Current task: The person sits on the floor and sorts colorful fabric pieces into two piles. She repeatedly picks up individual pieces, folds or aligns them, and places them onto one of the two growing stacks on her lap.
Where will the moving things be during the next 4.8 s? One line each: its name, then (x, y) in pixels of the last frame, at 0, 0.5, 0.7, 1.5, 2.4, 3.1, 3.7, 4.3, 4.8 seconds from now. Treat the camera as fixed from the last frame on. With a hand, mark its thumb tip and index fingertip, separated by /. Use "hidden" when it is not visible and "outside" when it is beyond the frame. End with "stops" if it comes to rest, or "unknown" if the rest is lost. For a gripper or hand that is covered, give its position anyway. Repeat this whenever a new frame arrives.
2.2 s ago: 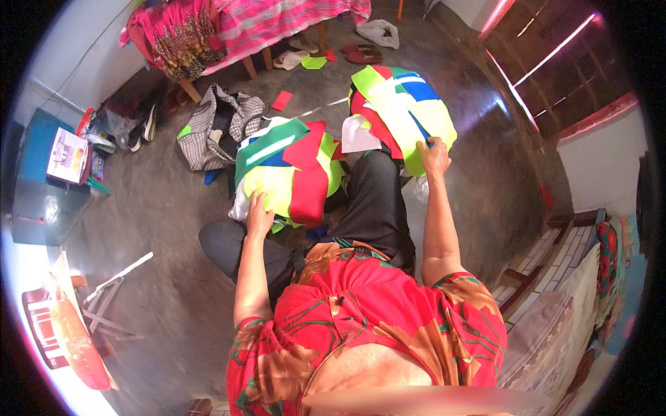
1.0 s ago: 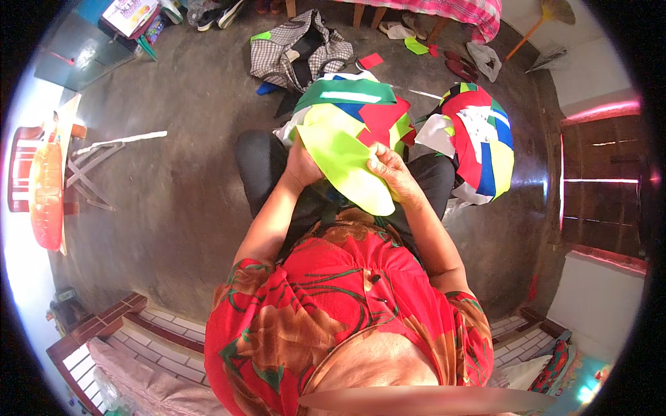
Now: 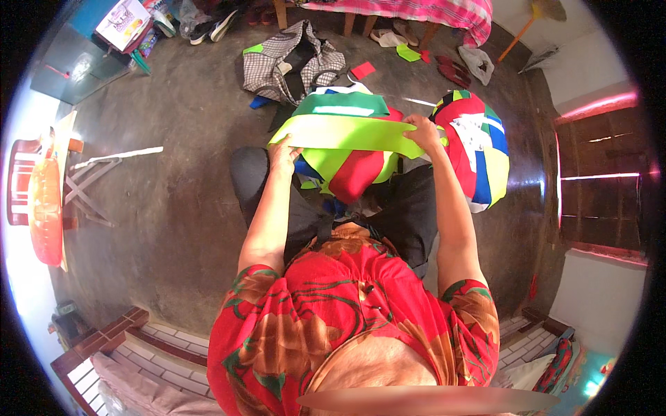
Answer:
short lime-green fabric piece: (497, 174) (497, 174) (497, 174) (497, 174) (508, 155) (361, 161) (362, 169) (366, 166) (374, 157)
left hand: (291, 133)/(290, 130) (291, 144)/(284, 141) (303, 149)/(297, 133) (317, 168)/(320, 146) (321, 166)/(321, 144) (327, 161)/(326, 157) (333, 177)/(330, 169) stops
right hand: (405, 134)/(406, 124) (415, 131)/(418, 113) (422, 162)/(426, 147) (480, 170)/(490, 163) (507, 166)/(509, 166) (348, 181)/(348, 166) (374, 163)/(382, 156) (383, 156)/(392, 154) (395, 148)/(399, 155)

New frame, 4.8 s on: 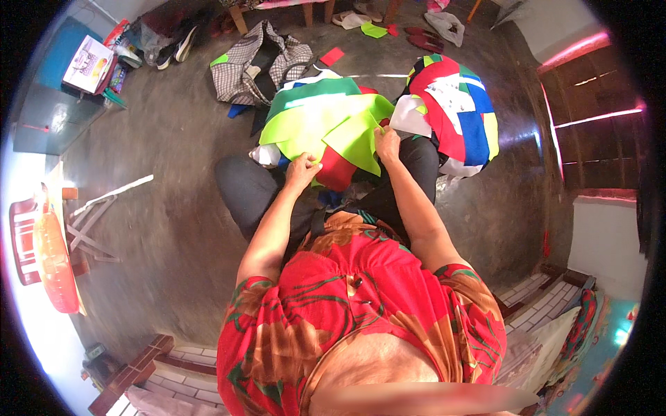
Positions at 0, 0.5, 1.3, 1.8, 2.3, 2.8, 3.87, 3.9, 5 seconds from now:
blue fabric piece: (475, 138) (475, 138) (475, 138) (475, 138) (476, 126) (372, 138) (324, 131) (319, 130) (304, 143)
left hand: (321, 166)/(313, 160) (319, 166)/(312, 162) (313, 165)/(308, 162) (314, 167)/(309, 163) (313, 168)/(308, 165) (315, 152)/(329, 164) (313, 126)/(315, 110) (308, 125)/(311, 109) (309, 165)/(312, 145)
right hand: (376, 127)/(381, 133) (357, 148)/(363, 135) (342, 151)/(347, 144) (457, 131)/(465, 126) (463, 130)/(465, 130) (371, 151)/(371, 150) (401, 162)/(406, 149) (402, 162)/(406, 150) (398, 162)/(401, 153)

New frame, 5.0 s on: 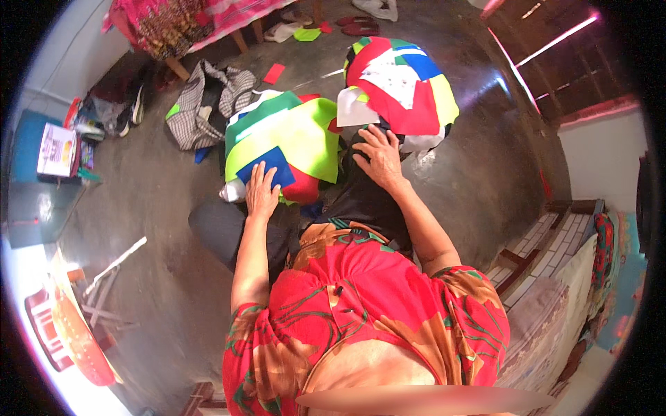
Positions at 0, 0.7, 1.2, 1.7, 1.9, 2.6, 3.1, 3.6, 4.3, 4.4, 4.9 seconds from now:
blue fabric piece: (420, 66) (420, 66) (420, 63) (420, 53) (389, 72) (296, 167) stops
right hand: (357, 158)/(358, 147) (425, 89)/(428, 82) (414, 76)/(422, 74) (428, 56)/(432, 56) (405, 56)/(401, 59) (315, 154)/(315, 157) (321, 154)/(324, 145) (303, 185)/(293, 168) (396, 71)/(401, 59) (403, 70)/(408, 56) (401, 65)/(405, 63)

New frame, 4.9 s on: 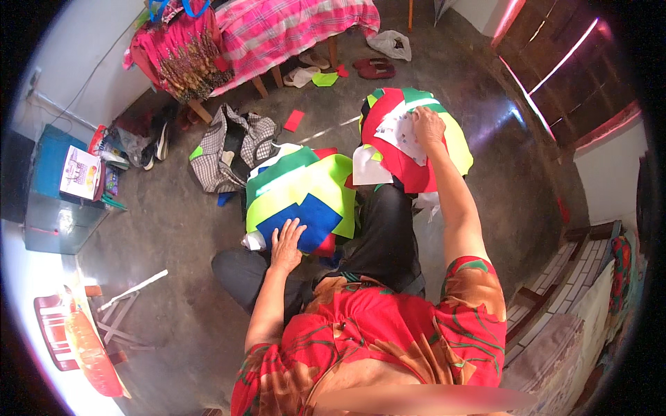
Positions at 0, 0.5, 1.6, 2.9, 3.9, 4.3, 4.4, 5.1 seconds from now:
dark green fabric piece: (418, 100) (367, 133) (249, 179) (270, 189) stops
white patterned fabric piece: (401, 133) (401, 133) (401, 133) (401, 133) (409, 120) (395, 126) (372, 136) (303, 142)
left hand: (294, 249)/(304, 227) (303, 243)/(304, 224) (259, 191)/(255, 183) (283, 226)/(277, 212) (283, 227)/(277, 211) (287, 224)/(281, 210) stops
right hand: (414, 114)/(418, 111) (386, 133)/(385, 133) (369, 225)/(370, 217) (365, 224)/(366, 219) (408, 153)/(412, 150) (387, 125)/(389, 121) (368, 125)/(371, 124) (310, 120)/(310, 124)

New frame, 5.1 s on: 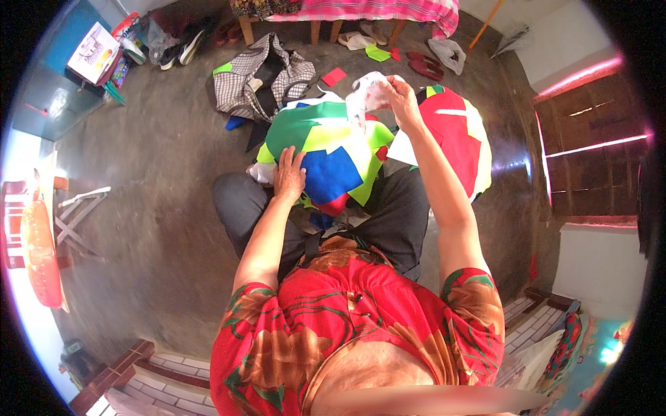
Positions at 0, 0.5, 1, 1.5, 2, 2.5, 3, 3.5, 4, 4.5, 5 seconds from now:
white patterned fabric piece: (365, 97) (367, 90) (362, 135) (364, 140) (365, 141) (369, 139) (365, 148) stops
left hand: (302, 170)/(302, 152) (303, 170)/(303, 151) (303, 170)/(303, 151) (302, 171)/(302, 152) (302, 169)/(300, 149) (341, 151)/(336, 139) (321, 160)/(323, 147) (299, 187)/(301, 181) (303, 189)/(304, 185) stops
right hand: (381, 80)/(377, 84) (378, 109)/(374, 107) (371, 160)/(373, 158) (356, 172)/(358, 169) (351, 193)/(356, 165) (348, 195)/(354, 167) (346, 188)/(353, 165) (422, 158)/(438, 141) (436, 182)/(444, 158) (438, 175)/(443, 161) (461, 173)/(457, 160)

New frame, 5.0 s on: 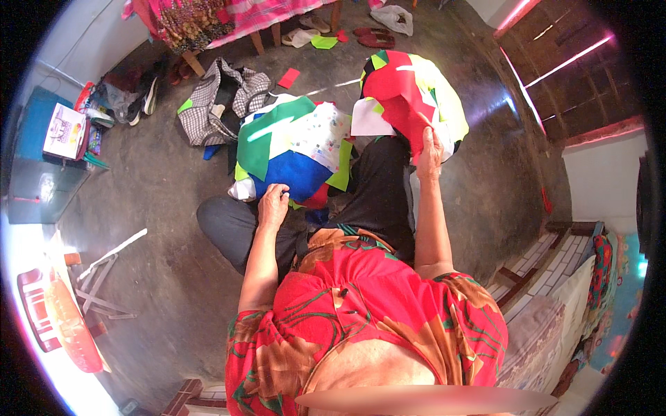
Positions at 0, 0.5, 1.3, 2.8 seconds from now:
large red fabric piece: (410, 114) (372, 140) (357, 163) (283, 134)
left hand: (286, 194)/(285, 189) (286, 195)/(286, 190) (334, 164)/(333, 150) (273, 187)/(267, 176)
right hand: (427, 127)/(420, 116) (393, 132)/(384, 129) (371, 156)/(364, 161) (354, 143)/(347, 131)

